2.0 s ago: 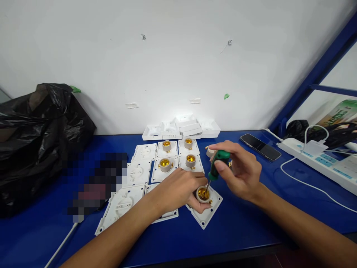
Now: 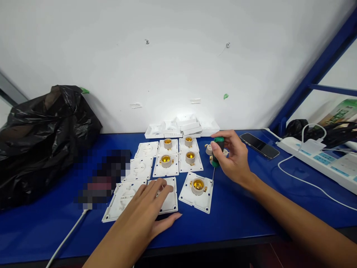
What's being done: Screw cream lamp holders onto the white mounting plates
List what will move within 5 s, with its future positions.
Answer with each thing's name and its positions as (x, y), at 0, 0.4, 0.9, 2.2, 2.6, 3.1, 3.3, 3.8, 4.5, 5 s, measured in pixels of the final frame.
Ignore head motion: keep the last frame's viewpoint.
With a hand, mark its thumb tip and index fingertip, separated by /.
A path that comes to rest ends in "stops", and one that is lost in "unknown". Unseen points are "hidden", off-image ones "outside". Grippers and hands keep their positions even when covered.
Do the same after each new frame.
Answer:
green and black screwdriver: (216, 153) (216, 154) (222, 143) (220, 149) (222, 150) stops
white plate with lamp holder attached: (197, 191) (200, 192) (149, 152) (162, 153) (155, 139) (147, 151) (145, 155) (144, 150) (144, 144) (147, 145)
white mounting plate: (163, 195) (196, 195) stops
white mounting plate: (124, 199) (124, 199) (124, 199) (150, 208) (162, 209) stops
white mounting plate: (138, 169) (138, 169) (138, 169) (138, 169) (139, 175) (140, 180) (135, 187) (131, 187) (126, 191) (125, 191)
left hand: (178, 211)/(176, 191) (204, 202)/(206, 185) (153, 152)/(152, 146) (163, 154)/(161, 147) (156, 140)/(150, 134) (149, 151)/(146, 149) (147, 154)/(143, 152) (144, 150)/(141, 149) (147, 143)/(144, 140) (152, 145)/(147, 143)
right hand: (211, 145)/(211, 140) (210, 145)/(211, 140) (232, 128)/(232, 128) (227, 135)/(226, 132) (231, 136)/(229, 132) (228, 138)/(226, 135) (229, 138)/(227, 135) (227, 138)/(225, 134) (226, 139)/(224, 135) (225, 141)/(223, 136)

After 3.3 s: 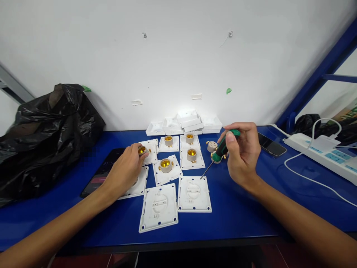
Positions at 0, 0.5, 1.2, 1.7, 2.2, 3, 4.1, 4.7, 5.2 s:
green and black screwdriver: (220, 150) (220, 150) (220, 150) (220, 150) (219, 151) (219, 152) (222, 147) (230, 141) (235, 137)
white plate with lamp holder attached: (145, 152) (144, 147) (143, 141) (146, 142) stops
white mounting plate: (194, 194) (194, 194) (194, 194) (194, 194) (194, 194) (194, 194) (199, 187) (199, 191) (199, 191)
white mounting plate: (159, 207) (159, 207) (159, 207) (159, 207) (159, 207) (159, 207) (166, 185) (165, 189) (165, 189)
white mounting plate: (136, 183) (131, 183) (127, 187) (126, 187) (124, 190) (130, 188) stops
white mounting plate: (144, 146) (144, 146) (144, 146) (144, 146) (142, 161) hidden (142, 160) stops
white plate with lamp holder attached: (166, 167) (166, 167) (166, 167) (166, 167) (166, 167) (169, 158) stops
left hand: (147, 151)/(143, 149) (144, 147)/(142, 146) (147, 140)/(145, 137) (152, 142)/(148, 140) (152, 141)/(148, 139) (171, 160)/(168, 150) (199, 205)/(208, 191) (214, 160)/(213, 156) (220, 166)/(221, 163)
right hand: (228, 135)/(226, 131) (227, 135)/(225, 131) (226, 136)/(223, 131) (224, 137)/(222, 132) (222, 138)/(220, 133) (221, 140)/(218, 135) (225, 132)/(224, 128) (230, 125)/(225, 126) (236, 121)/(231, 123)

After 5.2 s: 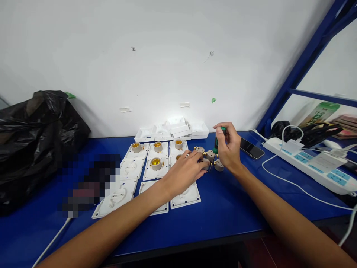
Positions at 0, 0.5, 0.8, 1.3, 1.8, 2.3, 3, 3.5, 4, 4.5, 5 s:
green and black screwdriver: (217, 144) (214, 145) (217, 145) (206, 149) (207, 150) (207, 149) (206, 151) stops
cream lamp holder with brass socket: (205, 164) (205, 177) (206, 182) (211, 184) (203, 182) (199, 175) (180, 183) (179, 188) (186, 190) (188, 187) (188, 187)
left hand: (206, 171)/(207, 168) (209, 185)/(211, 182) (209, 190)/(210, 186) (212, 198)/(215, 191) (208, 190)/(212, 176) (205, 180)/(207, 167) (180, 191)/(190, 179) (184, 201)/(194, 188) (195, 198)/(198, 182) (191, 201)/(200, 186) (193, 204)/(198, 184)
right hand: (217, 129)/(213, 131) (214, 128)/(211, 132) (220, 130)/(216, 132) (202, 140)/(200, 139) (203, 140)/(201, 139) (205, 138)/(203, 138) (203, 140)/(201, 140) (203, 140)/(201, 141) stops

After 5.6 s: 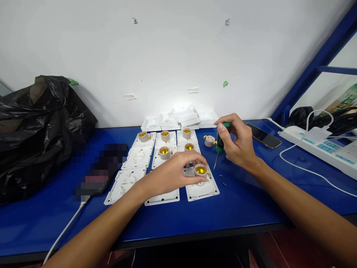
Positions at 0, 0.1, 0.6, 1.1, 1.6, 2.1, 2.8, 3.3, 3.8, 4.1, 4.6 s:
green and black screwdriver: (220, 141) (220, 141) (219, 141) (221, 140) (220, 142) (215, 144) (213, 140) (219, 139) (225, 133) stops
cream lamp holder with brass socket: (201, 171) (201, 175) (200, 173) (200, 178) (195, 176) stops
white mounting plate: (201, 184) (201, 184) (201, 184) (201, 184) (197, 183) (195, 181) stops
small metal screw: (221, 176) (221, 176) (221, 176) (221, 176) (221, 176) (221, 176) (221, 176) (213, 173) (204, 161) (202, 163) (200, 164)
left hand: (209, 181)/(209, 170) (210, 185)/(209, 173) (208, 183)/(211, 173) (206, 189)/(211, 178) (199, 186)/(202, 177) (206, 188)/(185, 174) (208, 188)/(182, 176) (197, 159)/(186, 174) (205, 170)/(201, 165) (204, 166)/(201, 167) (204, 166)/(199, 168)
right hand: (219, 126)/(215, 130) (218, 126)/(216, 130) (218, 126)/(215, 130) (219, 126)/(217, 130) (216, 129)/(215, 131) (204, 145)/(203, 134) (204, 135)/(205, 131) (214, 128)/(215, 123) (231, 116)/(236, 112) (233, 115)/(236, 112) (230, 117)/(234, 114)

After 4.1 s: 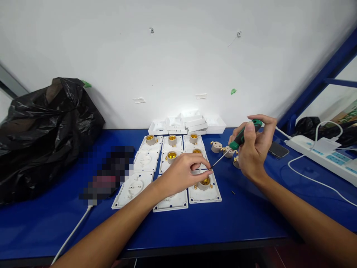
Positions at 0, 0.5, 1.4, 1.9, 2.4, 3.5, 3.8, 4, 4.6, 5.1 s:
green and black screwdriver: (239, 140) (237, 141) (239, 151) (243, 144) (225, 151) (215, 155) (212, 153) stops
small metal screw: (210, 169) (208, 170) (208, 170) (210, 169) (206, 176) hidden hidden hidden hidden hidden
left hand: (214, 172)/(210, 173) (214, 173)/(208, 174) (210, 172)/(205, 176) (216, 198)/(207, 175) (210, 197)/(196, 181) (208, 194)/(198, 182) (208, 194)/(197, 183) (208, 194)/(195, 183) (208, 194)/(198, 182) (208, 195)/(195, 183)
right hand: (247, 124)/(249, 121) (244, 125)/(248, 122) (234, 151)/(255, 132) (241, 140)/(259, 122) (219, 151)/(231, 130) (209, 163)/(212, 136) stops

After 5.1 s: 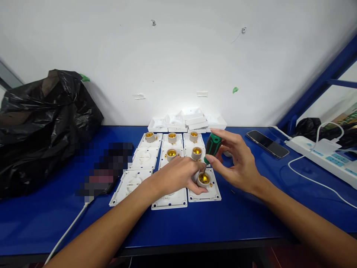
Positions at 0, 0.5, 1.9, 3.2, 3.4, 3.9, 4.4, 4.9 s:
green and black screwdriver: (212, 149) (217, 151) stops

